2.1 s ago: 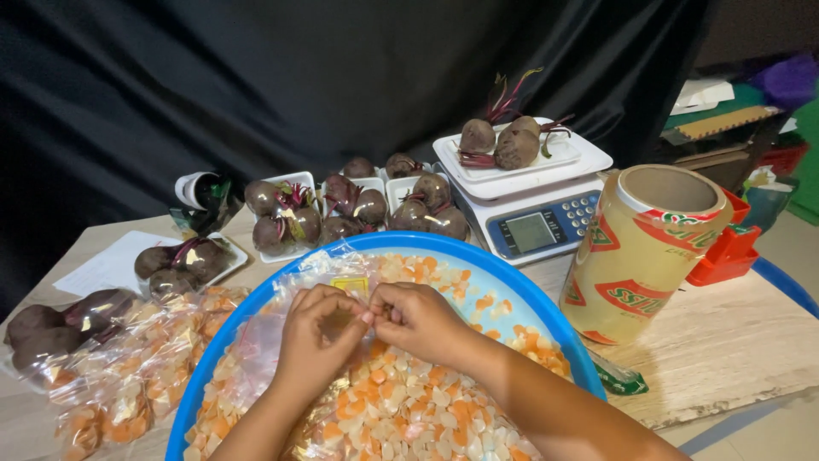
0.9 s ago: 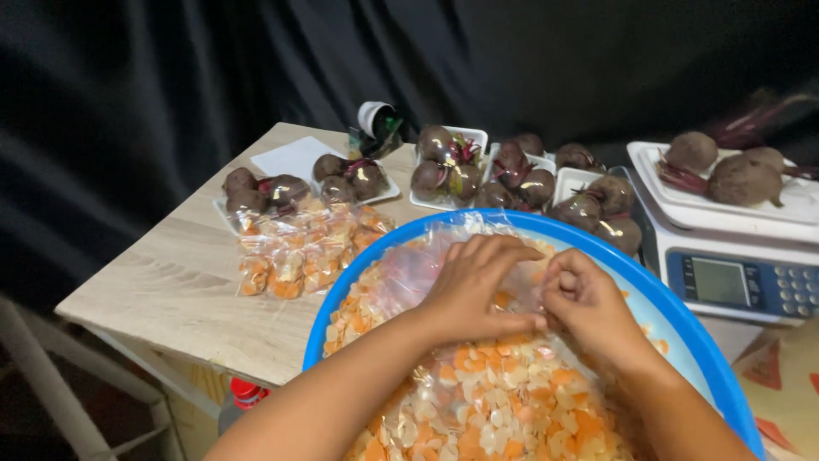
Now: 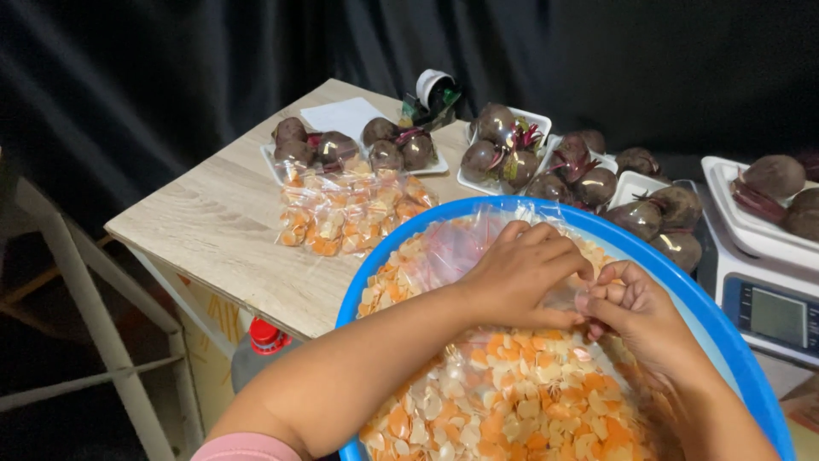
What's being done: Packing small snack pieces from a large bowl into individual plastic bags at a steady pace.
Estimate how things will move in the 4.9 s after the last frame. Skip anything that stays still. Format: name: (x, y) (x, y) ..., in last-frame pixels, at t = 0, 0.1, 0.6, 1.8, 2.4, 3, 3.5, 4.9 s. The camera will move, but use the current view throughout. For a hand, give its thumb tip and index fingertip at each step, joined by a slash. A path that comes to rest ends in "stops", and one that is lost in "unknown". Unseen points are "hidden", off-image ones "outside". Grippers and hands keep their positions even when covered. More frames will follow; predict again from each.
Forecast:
small clear plastic bag: (566, 314) (567, 315) (541, 281) (589, 337) (598, 343) (601, 344) (597, 346) (584, 338)
handful of orange and white snack pieces: hidden hidden (536, 376) (658, 303) (657, 307) (656, 302) (650, 303) hidden
left hand: (577, 319)/(584, 277) (578, 318)/(584, 276) (566, 285)/(567, 252) (611, 352)/(603, 318) (613, 354)/(605, 322) (610, 355)/(599, 319) (611, 357)/(598, 323) (606, 342)/(596, 315)
right hand: (578, 300)/(598, 284) (584, 296)/(600, 285) (529, 410)/(530, 365) (685, 259)/(671, 274) (688, 262)/(664, 276) (683, 260)/(660, 275) (676, 258)/(654, 277) (684, 263)/(665, 276)

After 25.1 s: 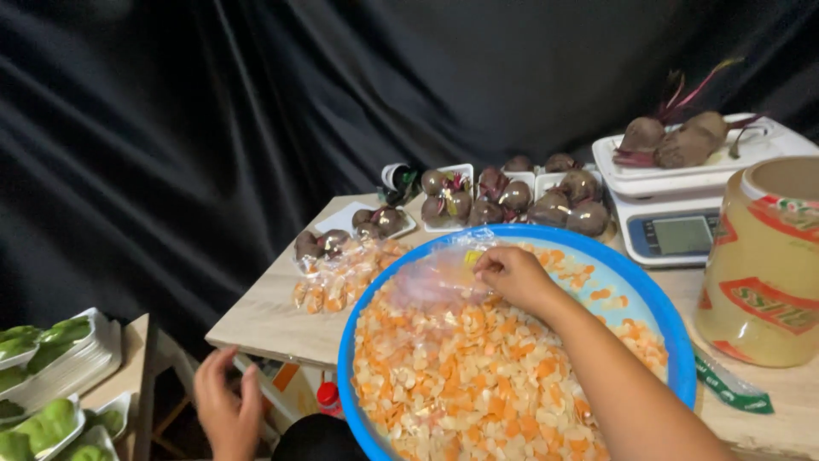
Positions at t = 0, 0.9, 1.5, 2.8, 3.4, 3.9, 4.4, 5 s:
small clear plastic bag: (463, 277) (453, 289) (456, 287) (461, 304) (462, 308) (464, 295) (461, 298) (459, 290)
left hand: (251, 370)/(237, 351) (464, 260)/(466, 251) (467, 257)/(468, 260) (472, 279)/(473, 277) (474, 284)/(469, 284) (469, 276)/(467, 278) (475, 274)/(476, 270) (467, 263)/(470, 262)
right hand: (479, 273)/(475, 276) (487, 263)/(482, 264) (489, 267)/(485, 272) (485, 289)/(493, 286) (485, 292)/(491, 292) (488, 282)/(487, 281) (484, 275)/(483, 275) (488, 266)/(479, 268)

